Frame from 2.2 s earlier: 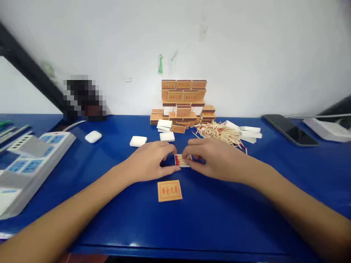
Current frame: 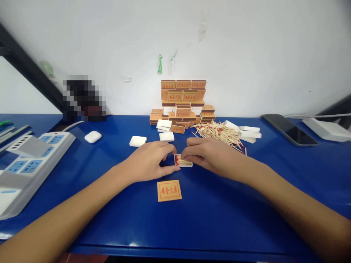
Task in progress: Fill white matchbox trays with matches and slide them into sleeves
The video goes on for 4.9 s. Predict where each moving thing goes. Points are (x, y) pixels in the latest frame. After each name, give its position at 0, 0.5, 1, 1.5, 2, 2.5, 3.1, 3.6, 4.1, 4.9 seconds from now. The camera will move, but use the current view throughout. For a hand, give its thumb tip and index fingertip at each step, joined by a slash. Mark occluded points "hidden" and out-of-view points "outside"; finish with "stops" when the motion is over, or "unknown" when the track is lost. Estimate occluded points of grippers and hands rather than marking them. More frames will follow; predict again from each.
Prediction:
small bunch of red-tipped matches: hidden hidden hidden (199, 151) (198, 152) (200, 154) (201, 153) (190, 153) (184, 156) (181, 156)
right hand: (186, 156)/(185, 162) (189, 154)/(186, 160) (190, 154)/(183, 160) (201, 142)/(199, 146) (196, 152)/(205, 153) (198, 154)/(210, 156) (199, 154)/(209, 157) (191, 154)/(197, 157) (187, 156)/(192, 158) (186, 155)/(189, 157)

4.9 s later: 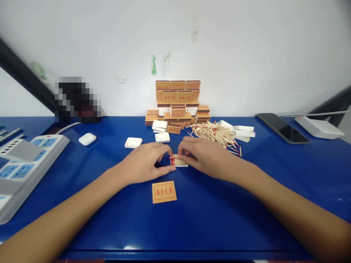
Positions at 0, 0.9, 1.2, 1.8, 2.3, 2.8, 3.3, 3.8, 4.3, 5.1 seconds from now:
right hand: (181, 156)/(184, 158) (180, 156)/(183, 158) (178, 158)/(181, 159) (183, 158)/(187, 160) (183, 160)/(185, 163) (181, 158)/(184, 161) (180, 158)/(181, 160) (182, 155)/(180, 158) (183, 158)/(184, 161) (178, 162)/(182, 165)

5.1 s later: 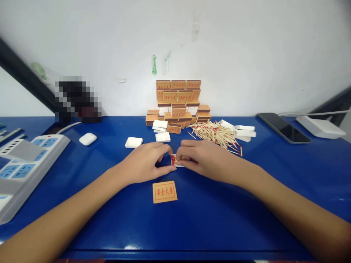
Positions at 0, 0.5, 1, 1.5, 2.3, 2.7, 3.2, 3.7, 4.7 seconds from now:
red-tipped wooden match: hidden hidden hidden (195, 149) (179, 158) (178, 158) (178, 158) hidden hidden
right hand: (179, 161)/(182, 164) (184, 162)/(181, 167) (192, 149)/(190, 152) (202, 149)/(202, 152) (185, 155)/(186, 159) (180, 158)/(183, 160) (181, 158)/(184, 160) (181, 155)/(184, 159) (180, 161)/(182, 163)

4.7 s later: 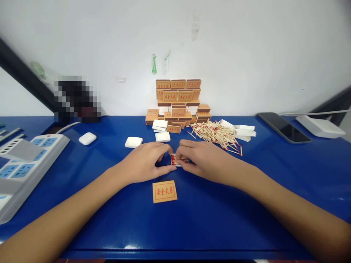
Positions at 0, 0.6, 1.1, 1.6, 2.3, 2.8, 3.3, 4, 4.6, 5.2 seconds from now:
red-tipped wooden match: hidden hidden hidden hidden (190, 140) (179, 157) (178, 157) (179, 158) hidden hidden
right hand: (180, 161)/(181, 163) (185, 158)/(185, 160) (183, 160)/(185, 161) (184, 156)/(186, 159) (195, 137)/(197, 140) (184, 155)/(188, 160) (182, 155)/(182, 156) (180, 154)/(182, 156) (182, 157)/(184, 159) (210, 125)/(217, 131)

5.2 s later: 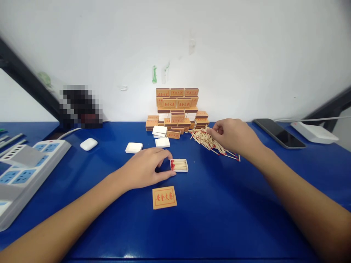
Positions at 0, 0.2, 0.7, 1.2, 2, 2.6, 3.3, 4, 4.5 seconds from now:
red-tipped wooden match: hidden hidden hidden (204, 138) (206, 140) (178, 163) (177, 163) (178, 164) hidden
right hand: (209, 131)/(215, 137) (202, 130)/(210, 137) (199, 137)/(208, 141) (205, 137)/(209, 142) (204, 141)/(210, 145) (182, 164)/(186, 167) (179, 164)/(185, 166) (181, 164)/(182, 167) (177, 164)/(181, 167)

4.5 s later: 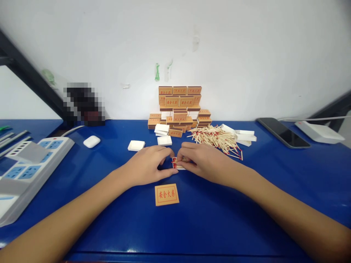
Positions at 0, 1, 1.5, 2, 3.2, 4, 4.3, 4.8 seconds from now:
right hand: (179, 162)/(183, 164) (180, 162)/(181, 163) (179, 163)/(183, 163) (179, 163)/(183, 164) (178, 163)/(182, 164) (186, 152)/(188, 157) (207, 136)/(213, 140) (196, 135)/(203, 140)

